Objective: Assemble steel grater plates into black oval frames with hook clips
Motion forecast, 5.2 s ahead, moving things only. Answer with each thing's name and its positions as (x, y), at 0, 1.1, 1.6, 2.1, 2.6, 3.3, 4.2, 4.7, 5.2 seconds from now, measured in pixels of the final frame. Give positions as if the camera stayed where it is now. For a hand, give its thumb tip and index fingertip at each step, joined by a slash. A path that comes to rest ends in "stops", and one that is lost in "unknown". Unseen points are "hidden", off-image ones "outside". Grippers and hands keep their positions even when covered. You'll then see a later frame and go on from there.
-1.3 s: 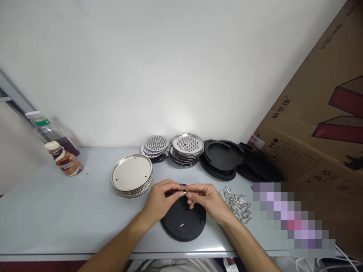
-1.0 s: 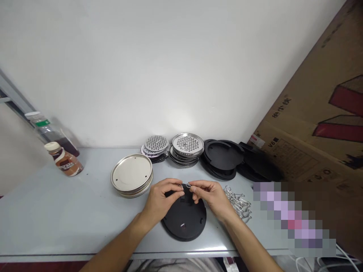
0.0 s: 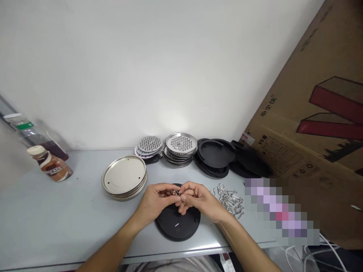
left hand: (181, 197)/(182, 190) (181, 197)/(183, 189) (179, 194)/(180, 188) (182, 199)/(185, 190) (182, 198)/(184, 191) (179, 196)/(183, 191) (177, 193)/(180, 191) stops

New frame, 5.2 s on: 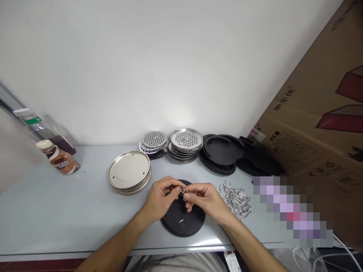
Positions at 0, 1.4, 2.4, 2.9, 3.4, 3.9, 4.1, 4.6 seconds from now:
small metal hook clip: (181, 191) (181, 188) (182, 191) (181, 189) (182, 185) (184, 185) (182, 181) (182, 180)
left hand: (182, 188)/(187, 189) (180, 185)/(184, 186) (182, 185)/(184, 187) (180, 182)/(181, 179) (181, 184)/(180, 184) (181, 187)/(184, 186) (178, 182)/(181, 180) (178, 180)/(183, 180)
right hand: (184, 196)/(181, 194) (184, 193)/(178, 198) (187, 197)/(181, 205) (187, 191)/(182, 197) (184, 191)/(183, 191) (186, 189)/(184, 187) (187, 183)/(183, 183) (188, 181)/(181, 180)

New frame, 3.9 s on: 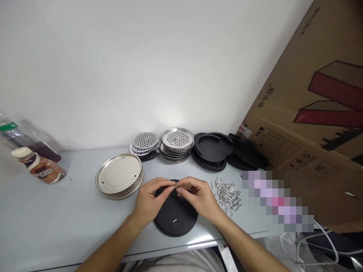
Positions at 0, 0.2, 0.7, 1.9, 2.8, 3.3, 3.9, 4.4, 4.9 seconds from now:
small metal hook clip: (176, 185) (174, 182) (175, 180) (175, 179) (176, 179) (182, 181) hidden hidden hidden
black frame with fitted steel grater: (176, 210) (176, 210) (176, 210) (176, 210) (176, 210) (178, 211) (137, 187) (92, 151) (104, 158)
left hand: (173, 187)/(176, 186) (170, 182)/(173, 181) (170, 180)/(175, 180) (170, 187)/(180, 181) (177, 250)/(182, 205) (176, 244)/(174, 203) (112, 184)/(119, 175) (82, 150)/(86, 151) (99, 161)/(100, 162)
right hand: (178, 189)/(176, 187) (179, 183)/(175, 184) (181, 181)/(173, 180) (182, 183)/(177, 185) (181, 181)/(176, 178) (183, 177)/(181, 180) (182, 194)/(179, 199) (179, 189)/(177, 192) (178, 189)/(177, 192)

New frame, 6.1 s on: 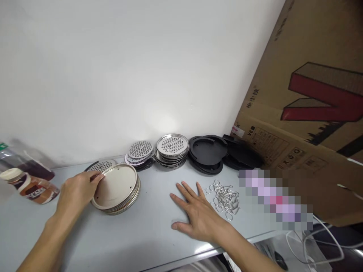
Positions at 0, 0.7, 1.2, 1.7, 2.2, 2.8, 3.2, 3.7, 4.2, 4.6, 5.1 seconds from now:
round steel base plate: (114, 187) (151, 217) (173, 219) (169, 224) stops
small toothed steel grater disc: (140, 149) (140, 149) (140, 149) (140, 149) (140, 149) (143, 153) (165, 196) (180, 218) (180, 222) (179, 219) (172, 217)
left hand: (101, 174)/(100, 175) (128, 198)/(131, 193) (154, 208)/(154, 199) (144, 161)/(134, 146) (148, 155)/(138, 141) (148, 164)/(137, 138) (166, 214)/(161, 178) (178, 250)/(177, 193) (170, 252)/(168, 192) (168, 254)/(171, 197) (165, 233)/(168, 202)
right hand: (174, 230)/(171, 194) (182, 227)/(180, 183) (183, 209)/(179, 186) (182, 211)/(179, 188) (189, 246)/(177, 190) (192, 249)/(179, 187) (190, 240)/(182, 182) (190, 245)/(177, 191) (192, 251)/(181, 199) (188, 250)/(179, 201) (176, 248)/(169, 198)

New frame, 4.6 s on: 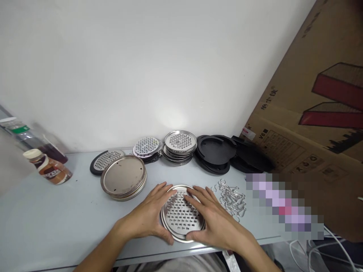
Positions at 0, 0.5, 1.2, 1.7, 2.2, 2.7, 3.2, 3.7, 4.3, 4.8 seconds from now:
small toothed steel grater disc: (183, 212) (176, 210) (176, 208) (177, 208) (176, 208) (177, 209) (177, 209) (177, 209) hidden hidden
perforated steel grater lid: (180, 141) (180, 141) (180, 141) (180, 141) (180, 141) (181, 141) (180, 140) (183, 153) (180, 201) (176, 208)
left hand: (170, 244)/(176, 191) (169, 224)/(173, 195) (171, 223)/(172, 185) (170, 223)/(171, 184) (167, 215)/(171, 184) (180, 151)/(182, 148) (179, 146)/(182, 148) (157, 164)/(159, 162) (155, 199)/(158, 195) (164, 218)/(162, 191)
right hand: (190, 243)/(183, 195) (179, 239)/(175, 192) unknown

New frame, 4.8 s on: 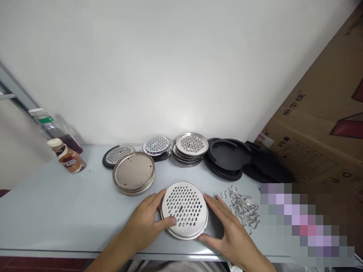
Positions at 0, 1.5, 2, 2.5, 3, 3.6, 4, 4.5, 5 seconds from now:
black oval frame: (229, 154) (229, 154) (229, 154) (229, 154) (229, 154) (225, 152) (236, 154) (228, 183) (208, 198)
left hand: (172, 218)/(171, 191) (174, 229)/(177, 197) (176, 231)/(181, 201) (177, 229)/(184, 203) (173, 225)/(179, 197) (173, 223)/(175, 193) (171, 227)/(174, 195) (167, 230)/(168, 197) (167, 225)/(167, 194)
right hand: (202, 235)/(204, 196) (201, 241)/(199, 199) (201, 243)/(199, 200) (198, 242)/(198, 199) (199, 242)/(198, 198) (220, 140)/(219, 140) (236, 138)/(233, 136) (242, 181)/(245, 168) (219, 196)/(223, 184)

